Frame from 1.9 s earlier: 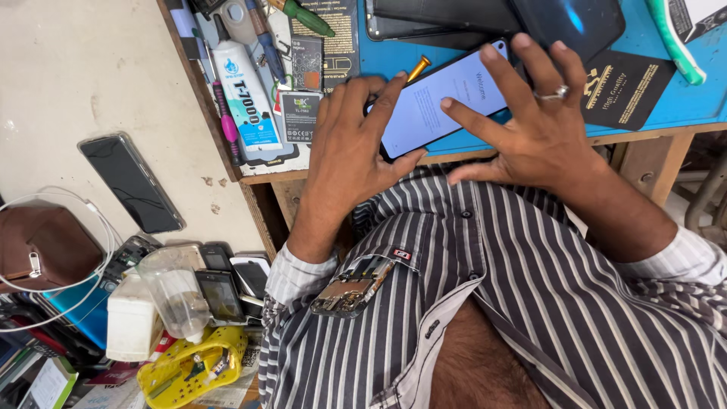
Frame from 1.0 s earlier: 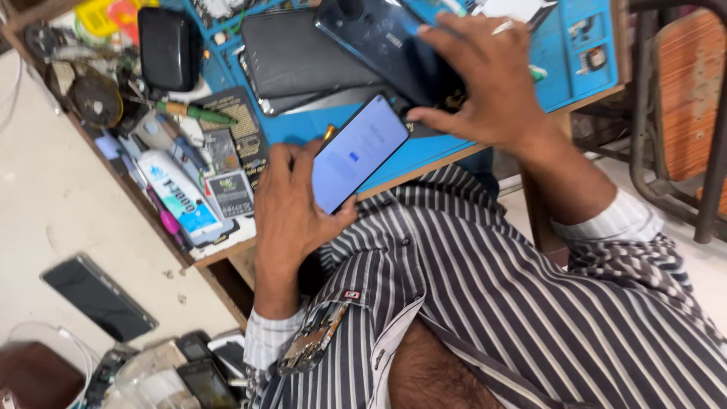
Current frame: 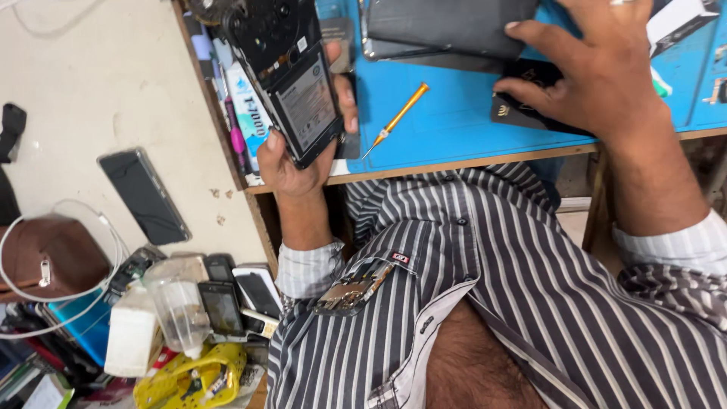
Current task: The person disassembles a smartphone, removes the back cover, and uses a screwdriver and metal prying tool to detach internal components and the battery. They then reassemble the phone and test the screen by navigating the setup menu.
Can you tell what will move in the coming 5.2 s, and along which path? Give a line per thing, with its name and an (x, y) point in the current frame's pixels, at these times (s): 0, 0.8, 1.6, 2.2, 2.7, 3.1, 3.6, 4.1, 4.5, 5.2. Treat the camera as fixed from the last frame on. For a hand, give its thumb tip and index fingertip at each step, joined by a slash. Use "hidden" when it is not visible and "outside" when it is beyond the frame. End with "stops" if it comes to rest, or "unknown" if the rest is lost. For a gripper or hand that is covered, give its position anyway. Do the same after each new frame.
black smartphone with exposed battery: (286, 77) (318, 79) (429, 112) (442, 100) (443, 103) (447, 105) stops
dark blue phone back cover: (636, 11) (610, 49) stops
gold precision screwdriver: (396, 119) (408, 131) (539, 104) (510, 117) (503, 121) (503, 124) (507, 121) (498, 123) (498, 119) (536, 105)
left hand: (270, 134)/(300, 52) (261, 100)/(361, 78) (423, 104)/(424, 123) (423, 149)/(417, 71) (424, 157)/(413, 75) (429, 161)/(418, 81) (419, 165)/(414, 95) (421, 165)/(415, 81) (419, 165)/(413, 90) (423, 164)/(416, 90)
right hand: (528, 82)/(542, 39) (435, 120)/(431, 108) (531, 122)/(573, 92) (500, 130)/(536, 106) (497, 138)/(533, 115) (485, 132)/(518, 114) (490, 137)/(541, 116) (491, 130)/(531, 112) (494, 132)/(535, 113) (523, 114)/(585, 91)

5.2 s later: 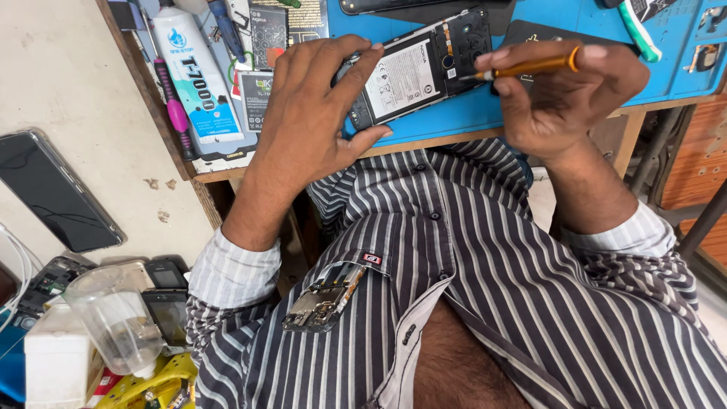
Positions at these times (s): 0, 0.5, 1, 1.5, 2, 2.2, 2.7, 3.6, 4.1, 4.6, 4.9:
black smartphone with exposed battery: (416, 72) (415, 72) (411, 71) (412, 80) (417, 79) (416, 79) (419, 78) (422, 82) (415, 82) (417, 83) (416, 88)
gold precision screwdriver: (520, 69) (488, 65) (476, 73) (474, 79) (483, 77) (483, 76) (490, 68) (512, 53) (488, 5) (490, 12) (472, 33)
left hand: (386, 139)/(377, 51) (386, 137)/(376, 52) (386, 136)/(375, 54) (392, 138)/(379, 67) (402, 143)/(382, 69) (395, 146)/(376, 65) (400, 142)/(373, 60) (401, 142)/(380, 62) (396, 143)/(370, 63) stops
right hand: (497, 81)/(569, 55) (473, 78)/(531, 52) (448, 85)/(505, 57) (455, 95)/(504, 69) (464, 83)/(508, 58) (467, 91)/(517, 60) (468, 90)/(519, 54) (489, 70)/(565, 27) (462, 26)/outside (464, 36)/outside (441, 60)/(500, 17)

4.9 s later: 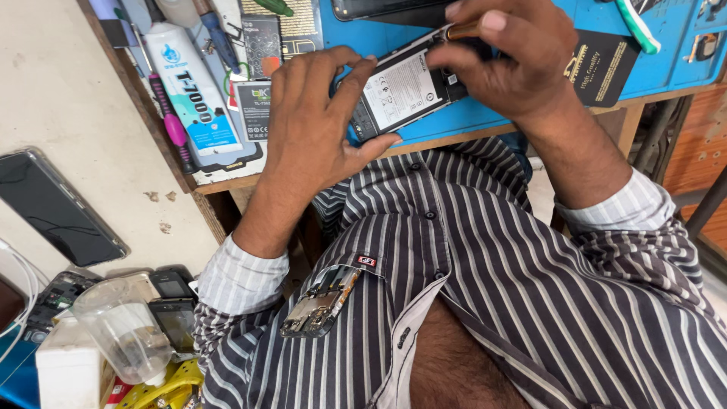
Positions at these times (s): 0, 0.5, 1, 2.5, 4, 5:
black smartphone with exposed battery: (411, 87) (416, 77) (420, 75) (383, 40) (423, 53) (426, 33)
gold precision screwdriver: (463, 31) (470, 11) outside outside hidden outside
left hand: (397, 145)/(367, 65) (399, 135)/(369, 60) (396, 122)/(373, 30) (380, 111)/(371, 89) (423, 105)/(401, 13) (415, 92)/outside
right hand: (434, 58)/(491, 14) (441, 32)/outside outside outside (443, 13)/outside outside

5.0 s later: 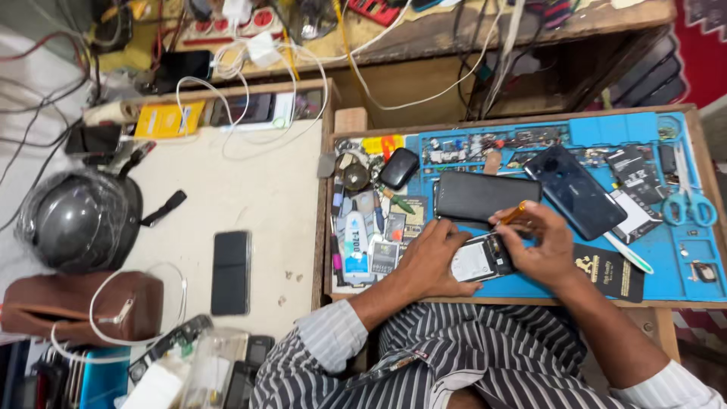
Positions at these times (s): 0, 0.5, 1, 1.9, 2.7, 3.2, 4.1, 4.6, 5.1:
black smartphone with exposed battery: (479, 259) (482, 271) (483, 289) (487, 297) (470, 288) (472, 287) (470, 289) (489, 284) (470, 286)
gold precision screwdriver: (510, 216) (539, 200) (527, 225) (501, 239) stops
left hand: (474, 288)/(466, 235) (473, 305)/(464, 245) (475, 292)/(466, 259) (458, 271)/(487, 297) (443, 271)/(483, 302) (444, 271)/(484, 297) (444, 272)/(484, 303) (490, 341)/(462, 253) (448, 266)/(489, 282)
right hand: (500, 229)/(524, 202) (543, 227)/(592, 193) (530, 253)/(546, 238) (516, 297)/(526, 278) (499, 318)/(496, 295) (502, 372)/(477, 297) (509, 345)/(498, 283) (524, 272)/(519, 259) (506, 270)/(502, 253)

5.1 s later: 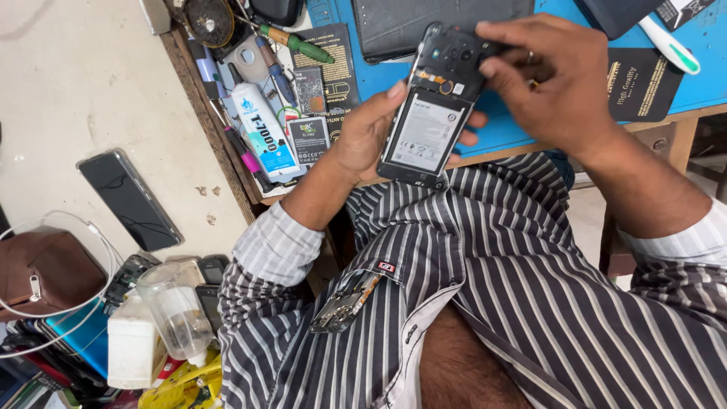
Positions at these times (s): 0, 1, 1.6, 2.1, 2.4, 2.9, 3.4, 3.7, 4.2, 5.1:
left hand: (396, 83)/(463, 86) (383, 81)/(453, 95) (383, 76)/(450, 90) (361, 82)/(442, 82) (356, 82)/(442, 67) (369, 87)/(432, 60) (387, 79)/(441, 77) (377, 80)/(435, 71) (404, 83)/(438, 60) (393, 85)/(436, 56)
right hand: (490, 63)/(485, 35) (453, 113)/(461, 93) (459, 97)/(460, 88) (500, 90)/(499, 86) (479, 84)/(479, 78) (451, 95)/(465, 82) (452, 91)/(468, 79) (440, 90)/(465, 80) (445, 90)/(461, 83) (442, 87)/(458, 81)

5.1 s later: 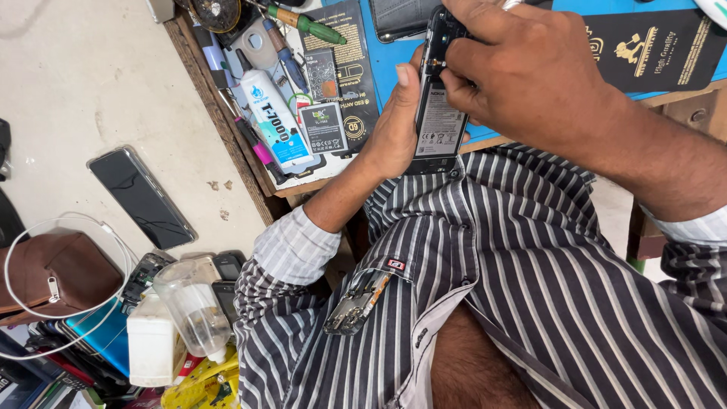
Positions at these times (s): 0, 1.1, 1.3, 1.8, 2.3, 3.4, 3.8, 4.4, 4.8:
left hand: (398, 73)/(445, 40) (423, 81)/(440, 53) (417, 81)/(446, 43) (399, 67)/(471, 69) (404, 70)/(463, 64) (435, 94)/(455, 43) (444, 95)/(467, 53) (439, 69)/(454, 38) (444, 75)/(458, 49)
right hand: (449, 73)/(466, 66) (452, 53)/(466, 42) (471, 66)/(483, 59) (516, 55)/(521, 44) (473, 83)/(479, 61) (472, 67)/(470, 54) (451, 65)/(458, 44) (479, 84)/(483, 60) (472, 81)/(480, 63)

